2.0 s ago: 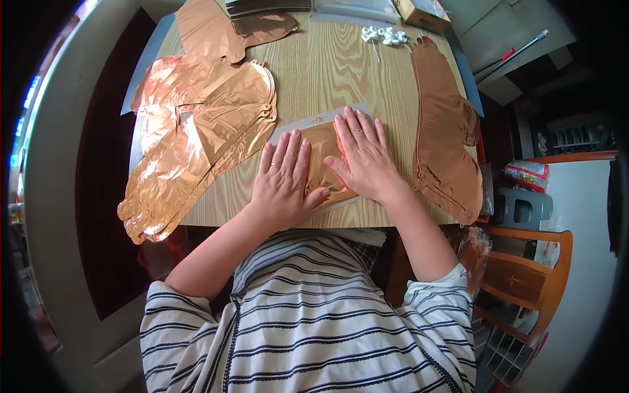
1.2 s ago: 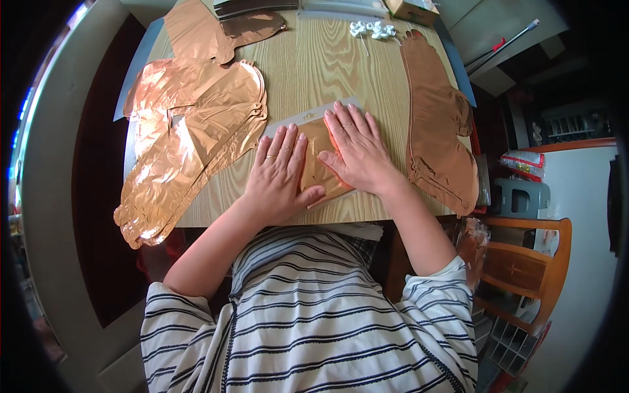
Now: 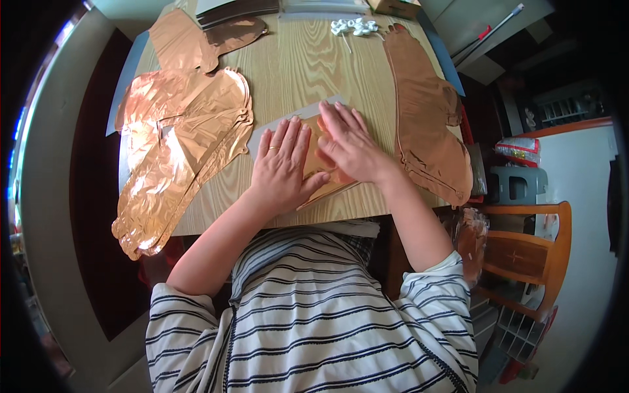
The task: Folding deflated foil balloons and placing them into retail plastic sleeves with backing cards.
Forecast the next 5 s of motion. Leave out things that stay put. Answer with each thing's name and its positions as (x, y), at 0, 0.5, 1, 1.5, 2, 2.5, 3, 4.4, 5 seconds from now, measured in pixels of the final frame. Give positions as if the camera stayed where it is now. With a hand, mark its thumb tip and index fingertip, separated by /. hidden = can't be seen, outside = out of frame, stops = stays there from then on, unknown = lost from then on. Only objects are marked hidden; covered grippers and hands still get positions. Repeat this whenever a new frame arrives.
folded copper foil balloon: (311, 160) (322, 195) (325, 206) (332, 211) (381, 184) (402, 165) (403, 163) (331, 199) (323, 205)
white backing card: (304, 114) (309, 145) (314, 156) (312, 162) (367, 134) (387, 120) (387, 114) (313, 152) (311, 154)
clear plastic sleeve with warning text: hidden hidden hidden hidden hidden outside outside (306, 111) (307, 114)
clear plastic sleeve with warning text: hidden hidden hidden hidden hidden hidden outside (297, 115) (297, 115)
left hand: (326, 175)/(305, 126) (327, 213)/(312, 159) (326, 224)/(317, 171) (304, 190)/(304, 157) (301, 26)/(299, 24) (318, 3)/(311, 2) outside (282, 157)/(294, 149) (287, 152)/(297, 147)
right hand: (321, 142)/(324, 105) (363, 244)/(359, 246) (332, 228)/(322, 220) (340, 233)/(332, 231) (392, 209)/(391, 203) (415, 189)/(416, 171) (417, 186)/(414, 172) (344, 222)/(338, 222) (335, 227)/(326, 228)

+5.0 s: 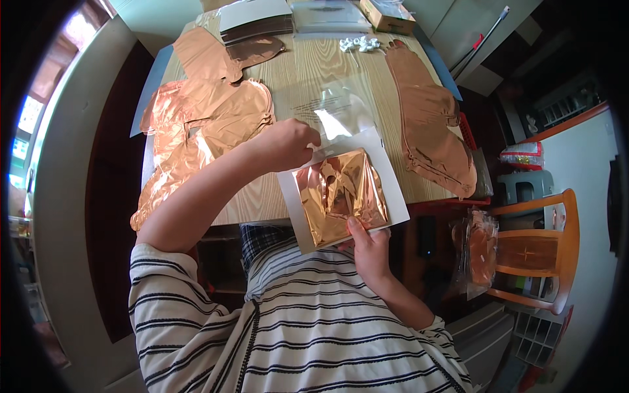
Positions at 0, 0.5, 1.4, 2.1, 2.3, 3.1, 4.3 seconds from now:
folded copper foil balloon: (341, 196) (342, 205) (345, 198) (333, 193) (333, 186) (338, 198) (329, 242)
white backing card: (329, 150) (323, 163) (330, 148) (316, 146) (317, 142) (331, 151) (331, 194)
clear plastic sleeve with warning text: (324, 116) (326, 128) (331, 124) (325, 128) (327, 144) (335, 168) (330, 233)
left hand: (308, 150)/(316, 146) (311, 155)/(321, 149) (323, 188)/(332, 169) (329, 191)/(340, 174) (331, 208)/(340, 190) (285, 185)/(277, 168) (290, 267)/(293, 249)
right hand: (353, 216)/(345, 220) (358, 223)/(349, 226) (350, 218)/(344, 210) (339, 216)/(334, 208) (337, 214)/(331, 207) (348, 220)/(334, 220) (381, 244)/(369, 244)

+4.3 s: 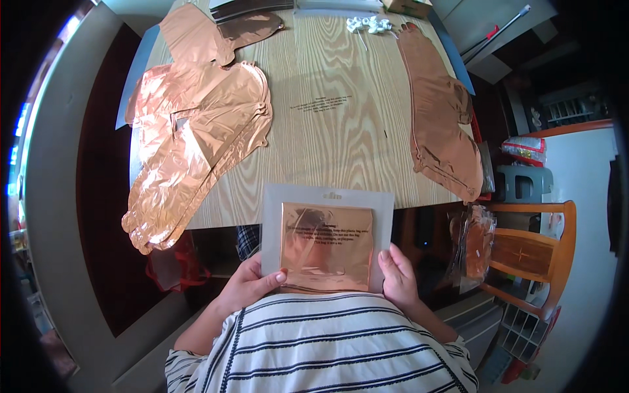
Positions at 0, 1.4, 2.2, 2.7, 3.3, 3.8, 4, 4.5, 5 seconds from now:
folded copper foil balloon: (326, 247) (325, 188) (321, 158) (321, 161) (322, 167) (318, 174) (317, 174) (322, 165) (325, 166)
white backing card: (330, 196) (325, 142) (318, 115) (318, 120) (319, 129) (315, 139) (316, 136) (322, 121) (322, 123)
clear plastic sleeve with warning text: (327, 237) (323, 181) (320, 151) (321, 155) (322, 161) (318, 167) (318, 167) (322, 159) (325, 158)
clear plastic straw: hidden hidden hidden hidden outside outside outside (378, 135) (368, 192)
left hand: (286, 275)/(288, 253) (320, 240)/(327, 196) (316, 206)/(334, 179) (316, 213)/(330, 184) (315, 219)/(326, 191) (312, 226)/(323, 199) (312, 224)/(322, 197) (315, 210)/(318, 197) (319, 204)/(322, 196)
right hand: (380, 249)/(367, 247) (361, 228)/(376, 191) (382, 88)/(382, 89) (352, 22)/(352, 25) outside outside outside (421, 131)/(420, 123) (375, 214)/(374, 211)

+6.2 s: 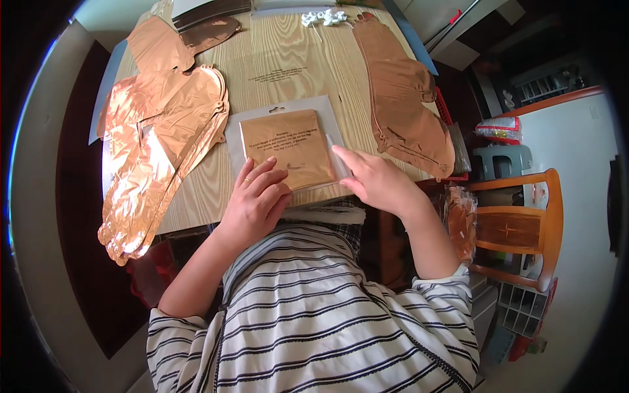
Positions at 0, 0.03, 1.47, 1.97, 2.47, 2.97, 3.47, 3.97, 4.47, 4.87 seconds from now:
folded copper foil balloon: (287, 150) (287, 151) hidden (287, 148) (286, 150) (287, 149) (289, 151) (290, 152) (296, 178) (287, 171)
white backing card: (278, 109) (278, 110) hidden (280, 108) (278, 108) (279, 107) (281, 109) (283, 108) (294, 132) (280, 124)
clear plastic sleeve with warning text: (285, 143) (285, 144) (284, 142) (286, 143) (284, 142) (286, 141) (288, 144) (289, 144) (297, 171) (286, 163)
clear plastic straw: (331, 143) (332, 144) hidden (338, 159) (333, 148) (334, 145) (336, 150) (339, 152) (346, 183) (336, 172)
right hand: (343, 184)/(336, 154) (346, 186)/(340, 157) (355, 204)/(360, 199) (344, 239)/(347, 237) (332, 186)/(338, 181) (333, 191)/(341, 185) (335, 198)/(341, 193) (349, 202)/(344, 178) (349, 211)/(356, 209) (342, 192)/(361, 185)

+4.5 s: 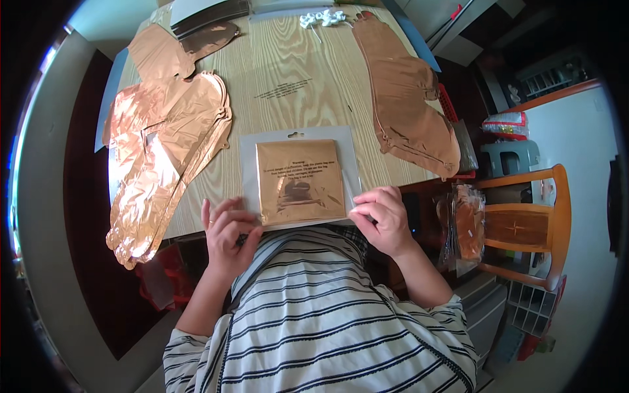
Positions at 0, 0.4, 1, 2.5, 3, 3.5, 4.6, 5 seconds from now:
white backing card: (296, 135) (282, 127) (281, 120) hidden hidden hidden hidden hidden
clear plastic sleeve with warning text: (300, 174) (289, 166) (291, 166) hidden hidden hidden hidden hidden
clear plastic sleeve with warning text: (284, 88) (284, 88) (284, 88) (284, 88) (304, 89) outside outside outside
clear plastic straw: (350, 185) (340, 174) (353, 182) hidden hidden hidden hidden hidden
left hand: (260, 229)/(252, 230) (255, 220)/(243, 225) (259, 250)/(239, 237) (226, 151)/(225, 142) (266, 131)/(268, 110) (261, 7)/outside (282, 17)/(275, 6) (278, 11)/outside
right hand: (353, 212)/(360, 210) (346, 194)/(365, 186) (357, 203)/(366, 171) (433, 128)/(423, 121) (473, 113)/(472, 115) outside outside outside

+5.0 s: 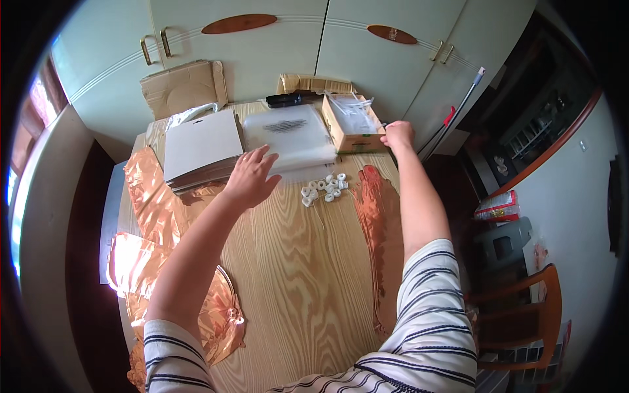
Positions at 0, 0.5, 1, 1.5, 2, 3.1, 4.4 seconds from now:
cardboard box of straws: (354, 122) (351, 120) (352, 117) (321, 211) (311, 248) (338, 257) (356, 126)
bunch of clear plastic straws: hidden hidden hidden hidden (286, 208) (269, 191) (277, 194)
left hand: (277, 175)/(275, 153) (278, 182)/(276, 160) (276, 162)/(280, 143) (279, 216)/(291, 182) (272, 226)/(268, 204) (262, 204)/(253, 177) (264, 228)/(262, 200)
right hand: (388, 127)/(385, 130) (375, 128)/(374, 132) (389, 123)/(386, 131) (370, 195)/(373, 202) (357, 228)/(361, 234) (392, 242)/(389, 248) (378, 133)/(384, 137)

